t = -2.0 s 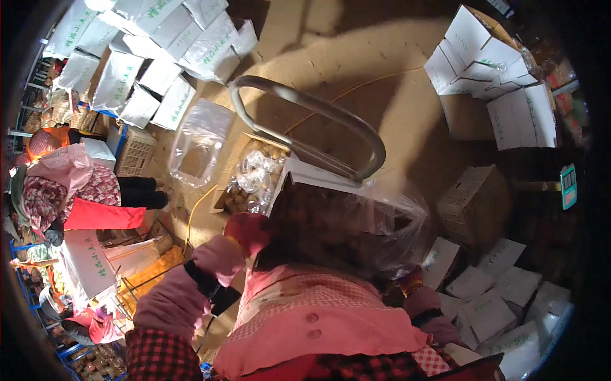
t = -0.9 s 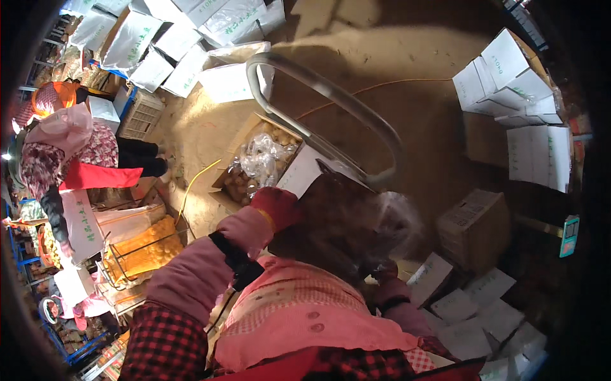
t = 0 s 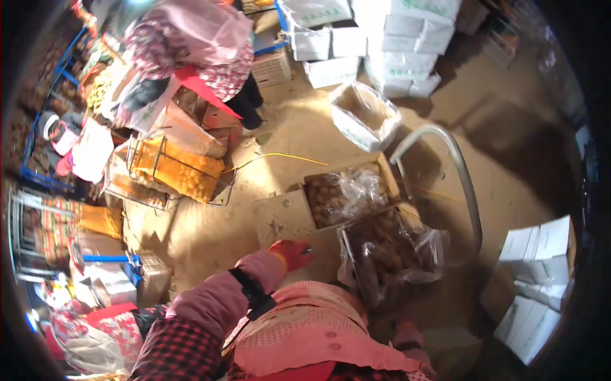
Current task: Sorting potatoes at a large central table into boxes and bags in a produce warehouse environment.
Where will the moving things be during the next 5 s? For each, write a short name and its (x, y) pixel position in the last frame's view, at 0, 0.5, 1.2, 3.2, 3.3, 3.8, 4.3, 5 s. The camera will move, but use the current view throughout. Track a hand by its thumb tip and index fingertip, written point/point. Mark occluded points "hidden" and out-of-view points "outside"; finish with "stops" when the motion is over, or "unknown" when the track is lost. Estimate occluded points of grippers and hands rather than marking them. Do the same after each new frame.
left hand: (315, 258)/(310, 249) (188, 293)/(191, 291) (164, 302)/(170, 297) (226, 344)/(227, 346) (218, 349)/(213, 347) (150, 309)/(155, 310) (142, 297)/(146, 296) (149, 306)/(153, 306)
right hand: (395, 309)/(399, 305) (355, 294)/(364, 289) (148, 256)/(137, 230) (153, 255)/(155, 254) (165, 238)/(168, 232) (226, 245)/(232, 244) (239, 293)/(241, 290) (257, 292)/(261, 287)

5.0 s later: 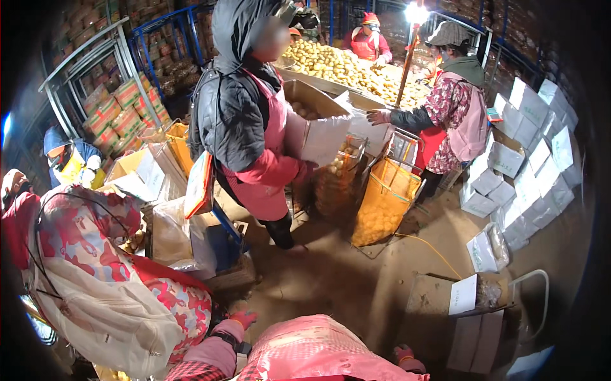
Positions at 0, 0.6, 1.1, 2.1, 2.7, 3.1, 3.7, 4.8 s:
left hand: (256, 316)/(250, 314) (257, 312)/(254, 311) (259, 316)/(259, 316) (261, 304)/(258, 304) (247, 290)/(245, 290) (264, 249)/(255, 254) (270, 207)/(267, 212) (269, 138)/(268, 139)
right hand: (395, 346)/(397, 343) (395, 339)/(398, 334) (396, 347)/(398, 343) (374, 367)/(376, 364) (374, 325)/(372, 327) (384, 261)/(383, 262) (380, 236)/(380, 239) (349, 220)/(346, 226)

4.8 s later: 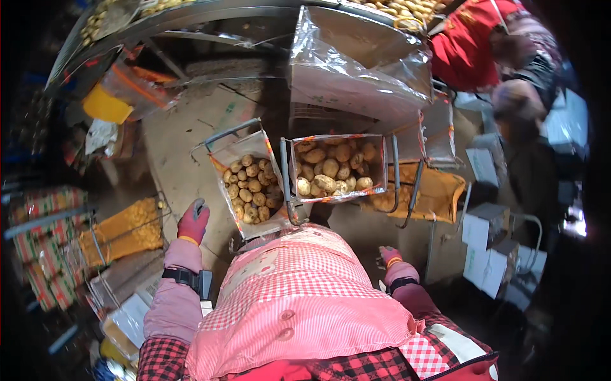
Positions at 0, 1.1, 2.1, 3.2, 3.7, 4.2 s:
left hand: (207, 210)/(204, 202) (213, 148)/(203, 132) (181, 160)/(187, 156) (158, 26)/(174, 20) outside outside
right hand: (379, 246)/(377, 251) (331, 271)/(329, 272) (246, 281)/(251, 279) (225, 62)/(246, 62) outside outside

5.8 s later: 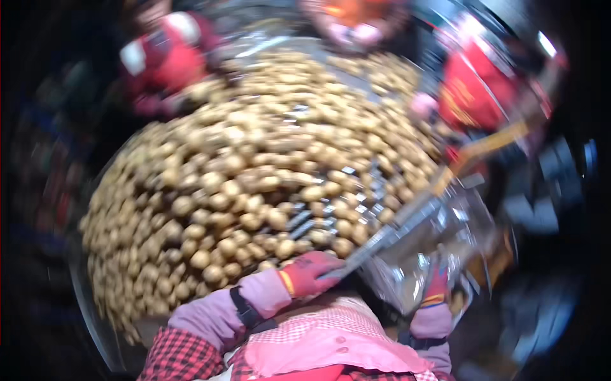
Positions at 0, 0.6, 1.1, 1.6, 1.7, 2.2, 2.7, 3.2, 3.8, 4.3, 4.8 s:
large round potato: hidden hidden hidden (281, 201) (269, 213) (221, 273) (211, 259) (215, 236) (211, 242) (306, 231) (476, 309)
handful of large potatoes: hidden hidden hidden hidden hidden hidden hidden (261, 210) (246, 210) (305, 262) (455, 318)
left hand: (332, 281)/(341, 264) (210, 182)/(191, 163) (263, 213)/(257, 201) (279, 210)/(275, 188) (263, 219)/(264, 203) (201, 267)/(229, 256) (192, 257)/(205, 249) (205, 242)/(210, 235) (211, 246)/(202, 233) (287, 241)/(288, 228) (385, 234)/(390, 231)
right hand: (432, 261)/(440, 251) (207, 148)/(200, 121) (253, 190)/(247, 167) (286, 197)/(283, 182) (272, 214)/(268, 197) (240, 144)/(234, 121) (228, 230)/(217, 214) (235, 200)/(246, 179) (236, 177)/(224, 185) (326, 231)/(304, 230) (476, 322)/(471, 310)

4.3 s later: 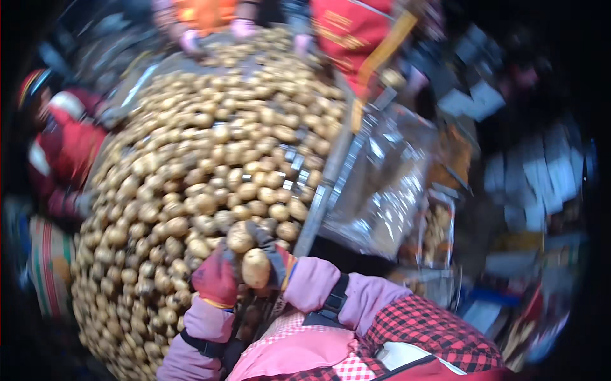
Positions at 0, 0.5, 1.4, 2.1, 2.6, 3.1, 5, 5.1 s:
large round potato: (240, 238) (461, 217) hidden hidden hidden hidden hidden hidden
handful of large potatoes: (256, 268) (444, 238) hidden hidden hidden hidden hidden hidden
large oval potato: hidden hidden hidden hidden (215, 202) (147, 305) (228, 230) (288, 236)
handful of large potatoes: hidden hidden hidden hidden hidden hidden (248, 248) (325, 239)
left hand: (227, 258)/(223, 244) (316, 200)/(321, 193) (227, 274)/(192, 251) (178, 242)/(165, 237) (193, 226)/(198, 211) (139, 303)/(141, 285) (219, 241)/(216, 228) (295, 236)/(292, 216)
right hand: (257, 228)/(237, 239) (470, 229)/(456, 221) (242, 262)/(213, 241) (222, 205)/(203, 190) (210, 204)/(211, 188) (156, 195)/(150, 189) (237, 220)/(220, 222) (326, 239)/(314, 230)

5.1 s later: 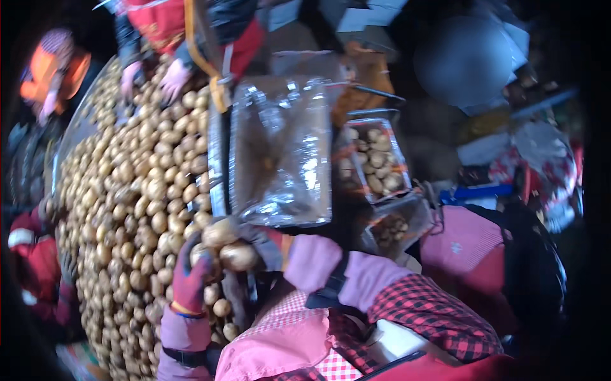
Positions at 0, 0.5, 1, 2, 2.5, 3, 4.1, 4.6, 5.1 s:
pair of large potatoes: hidden hidden hidden hidden hidden hidden (168, 295) (183, 277) (173, 256)
pale yellow potato: hidden hidden hidden hidden hidden hidden hidden (121, 344) (126, 297)
left hand: (204, 256)/(199, 235) (244, 182)/(247, 168) (214, 328)/(176, 332) (202, 335)/(188, 351) outside (148, 376)/outside (150, 341)/(130, 344) (124, 335)/(119, 337) (116, 299)/(112, 293)
right hand: (230, 247)/(216, 243) (403, 140)/(391, 142) (210, 240)/(182, 216) (177, 307)/(166, 306) (173, 301)/(162, 298) (183, 317)/(175, 312) (161, 297)/(168, 293) (172, 273)/(181, 278) (166, 245)/(169, 261)

